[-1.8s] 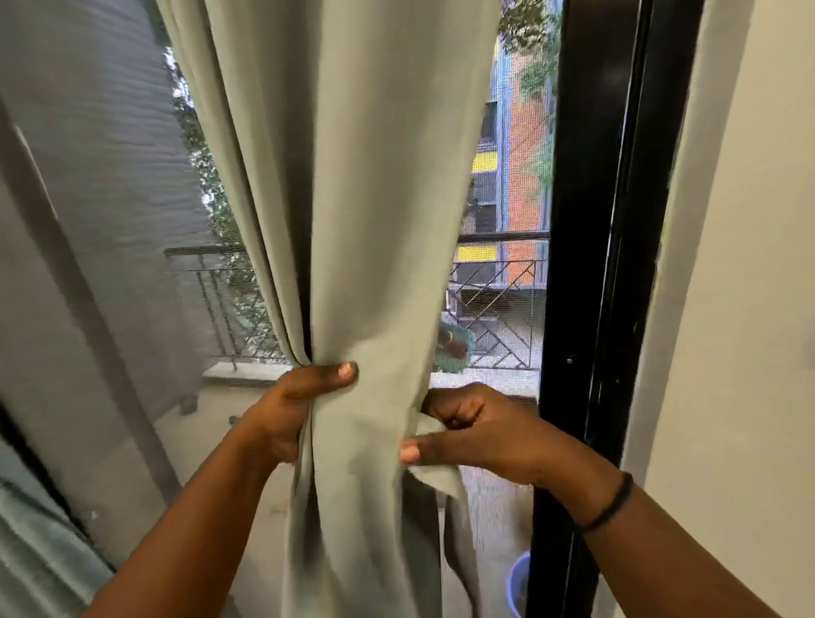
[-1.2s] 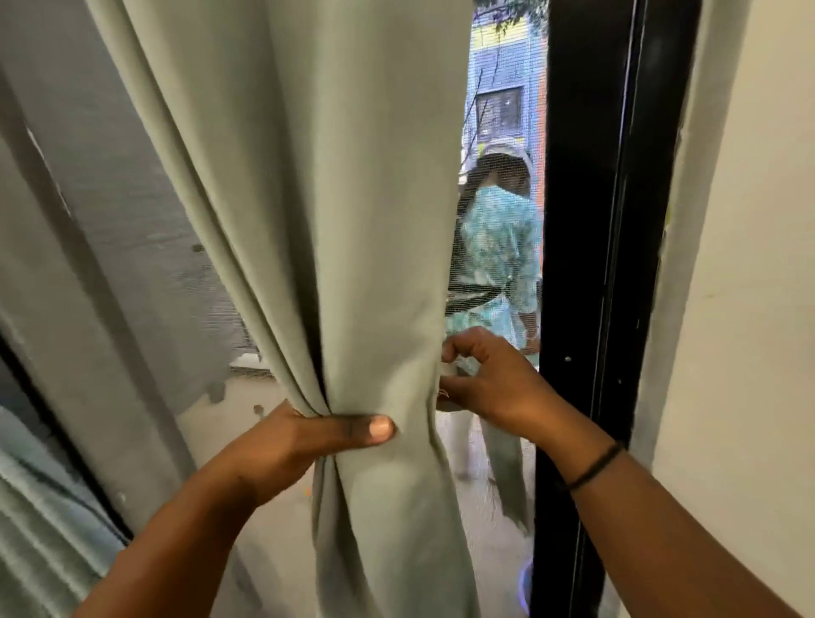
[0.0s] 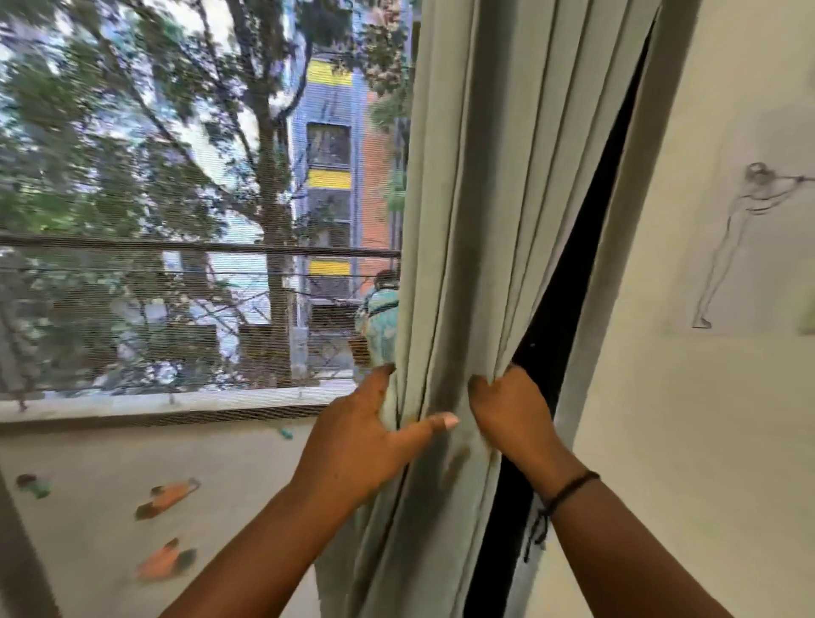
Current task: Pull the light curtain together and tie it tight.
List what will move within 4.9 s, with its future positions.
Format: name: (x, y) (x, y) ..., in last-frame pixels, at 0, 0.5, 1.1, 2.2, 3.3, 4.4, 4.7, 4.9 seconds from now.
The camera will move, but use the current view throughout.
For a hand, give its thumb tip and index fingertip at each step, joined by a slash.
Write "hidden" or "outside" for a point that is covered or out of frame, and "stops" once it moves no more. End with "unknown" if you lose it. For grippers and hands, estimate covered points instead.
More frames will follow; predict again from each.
light green curtain: (448, 370) (496, 367) (611, 415) (684, 482) (508, 352) (561, 380) (555, 387) (597, 408)
light green fabric tie band: hidden hidden hidden (730, 594) (428, 408) (589, 436) (624, 455) (591, 459)
left hand: (451, 410)/(408, 351) (495, 428)/(474, 412) outside/(692, 510) outside/(744, 451) (415, 400)/(399, 413) (612, 476)/(546, 397) (617, 472)/(553, 407) (647, 536)/(636, 449)
right hand: (469, 373)/(481, 383) (478, 413)/(463, 420) (580, 460)/(573, 446) (628, 462)/(590, 438) (467, 371)/(508, 348) (606, 420)/(602, 432) (664, 450)/(645, 455) (632, 448)/(619, 458)

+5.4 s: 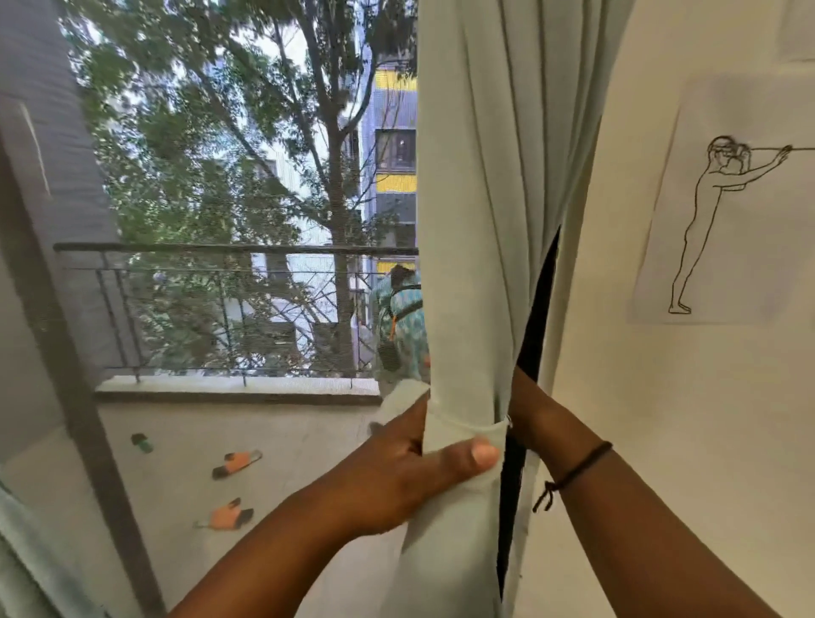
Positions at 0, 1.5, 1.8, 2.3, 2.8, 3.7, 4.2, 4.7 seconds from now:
light green curtain: (467, 382) (357, 323) (431, 326) (455, 305) (479, 319) (419, 291) (467, 316) (491, 326)
light green fabric tie band: (461, 431) (363, 373) (431, 400) (475, 432) (484, 419) (414, 404) (473, 392) (499, 395)
left hand: (507, 448)/(507, 392) (309, 402)/(329, 406) (405, 392)/(430, 375) (440, 449)/(434, 403) (470, 412)/(463, 397) (444, 340)/(410, 366) (470, 392)/(498, 371) (496, 387)/(520, 390)
right hand: (464, 379)/(447, 371) (372, 391)/(375, 352) (432, 411)/(424, 380) (460, 458)/(433, 428) (447, 430)/(449, 426) (431, 389)/(429, 381) (482, 409)/(475, 392) (498, 424)/(489, 402)

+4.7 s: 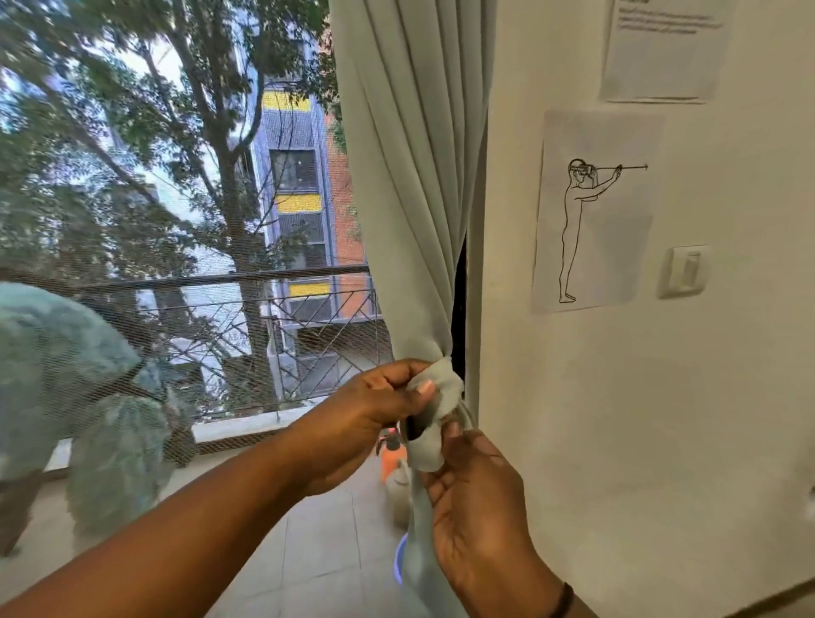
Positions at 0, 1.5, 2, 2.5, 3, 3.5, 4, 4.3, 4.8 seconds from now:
light green curtain: (422, 334) (354, 313) (380, 308) (398, 305) (338, 384) (253, 370) (277, 341) (263, 352) (308, 357)
light green fabric tie band: (437, 395) (391, 396) (382, 389) (359, 403) (323, 425) (260, 401) (298, 410) (285, 408) (354, 384)
left hand: (434, 388)/(454, 388) (348, 375)/(369, 369) (446, 466)/(514, 404) (478, 336)/(461, 391) (320, 310)/(263, 415) (20, 349)/(7, 416) (59, 340)/(17, 423) (39, 364)/outside (288, 500)/(275, 469)
right hand: (439, 423)/(428, 404) (306, 498)/(341, 465) unknown

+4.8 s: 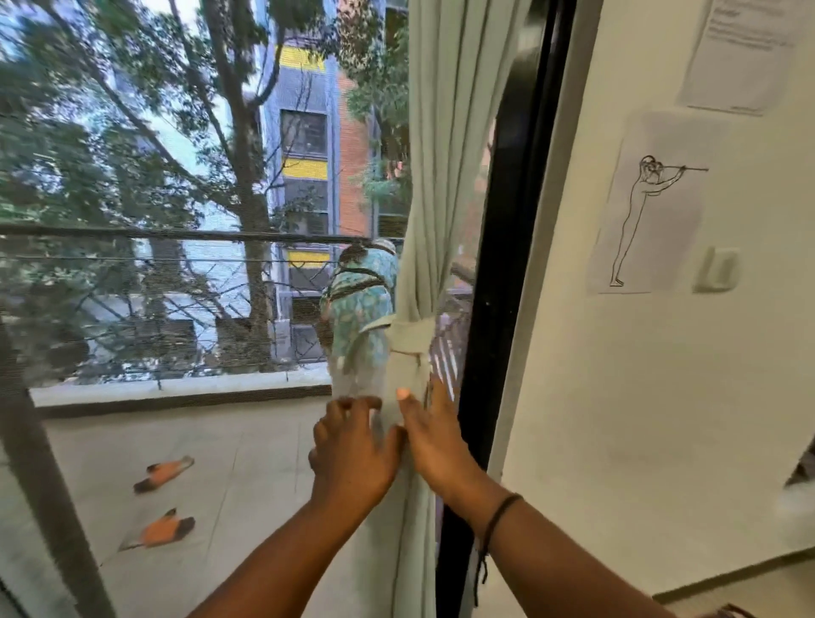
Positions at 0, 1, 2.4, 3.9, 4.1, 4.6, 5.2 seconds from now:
light green curtain: (418, 303) (462, 359) (464, 363) (486, 371) (471, 373) (461, 309) (456, 264)
left hand: (399, 417)/(382, 394) (439, 402)/(452, 405) (421, 375)/(433, 382) (467, 371)/(459, 366) (434, 366)/(421, 373) (441, 314)/(434, 305) (434, 80)/(444, 110)
right hand: (393, 387)/(414, 364) (469, 436)/(467, 432) (489, 378)/(493, 393) (488, 386)/(478, 382) (506, 386)/(484, 393) (524, 282)/(520, 286) (487, 112)/(500, 112)

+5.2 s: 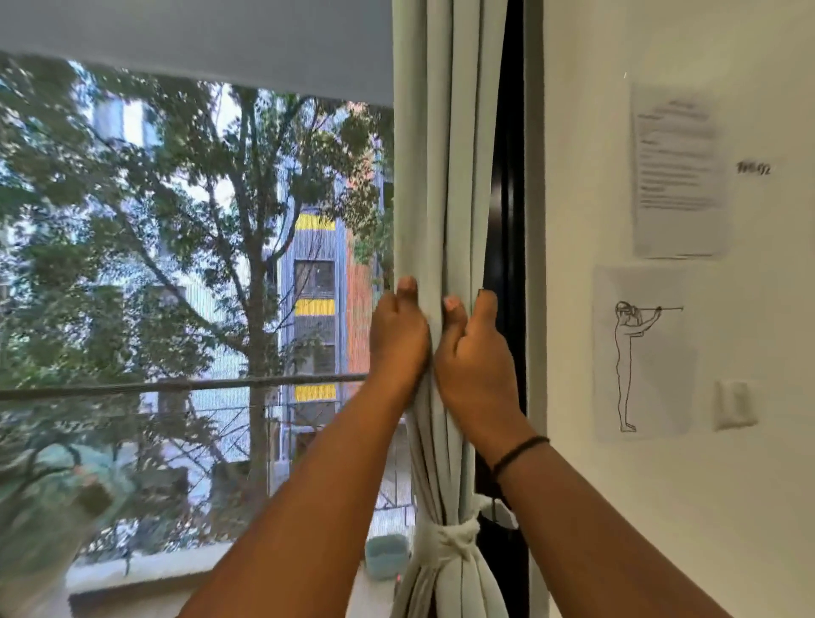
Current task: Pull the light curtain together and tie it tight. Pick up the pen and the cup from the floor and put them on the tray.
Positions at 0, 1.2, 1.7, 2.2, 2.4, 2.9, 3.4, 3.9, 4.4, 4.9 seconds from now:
light green curtain: (443, 440) (475, 595) outside outside outside outside outside stops
left hand: (401, 274)/(415, 291) outside outside outside outside outside outside outside outside outside
right hand: (451, 300)/(466, 295) outside unknown

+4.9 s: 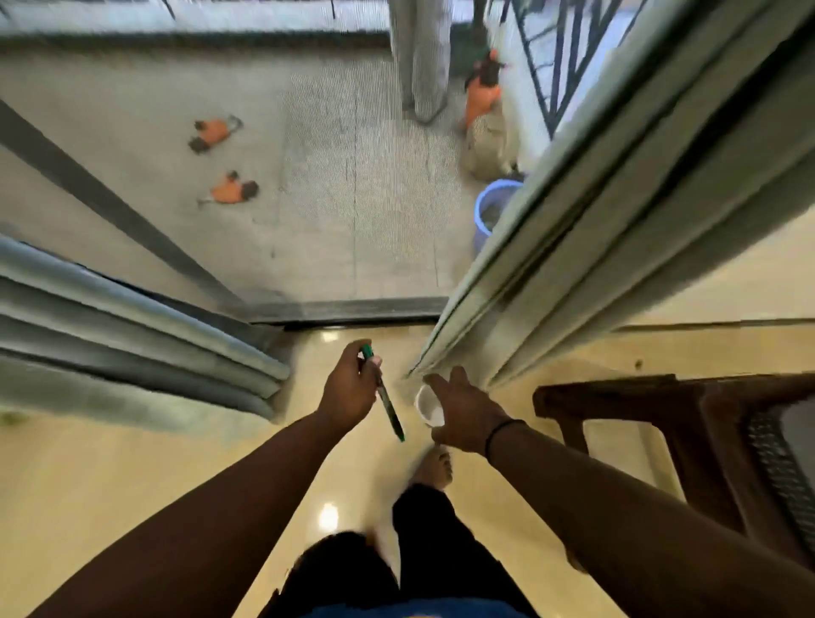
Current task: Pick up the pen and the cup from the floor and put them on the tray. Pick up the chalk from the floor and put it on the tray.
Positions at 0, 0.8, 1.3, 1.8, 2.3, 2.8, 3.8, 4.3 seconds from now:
green-capped pen: (383, 394) outside outside outside outside outside hidden hidden
small white cup: (430, 404) outside outside outside outside outside hidden hidden
left hand: (376, 355)/(375, 345) outside outside outside outside outside outside outside
right hand: (430, 432)/(425, 374) outside outside outside outside outside outside/(620, 540) (236, 591)/(189, 531)

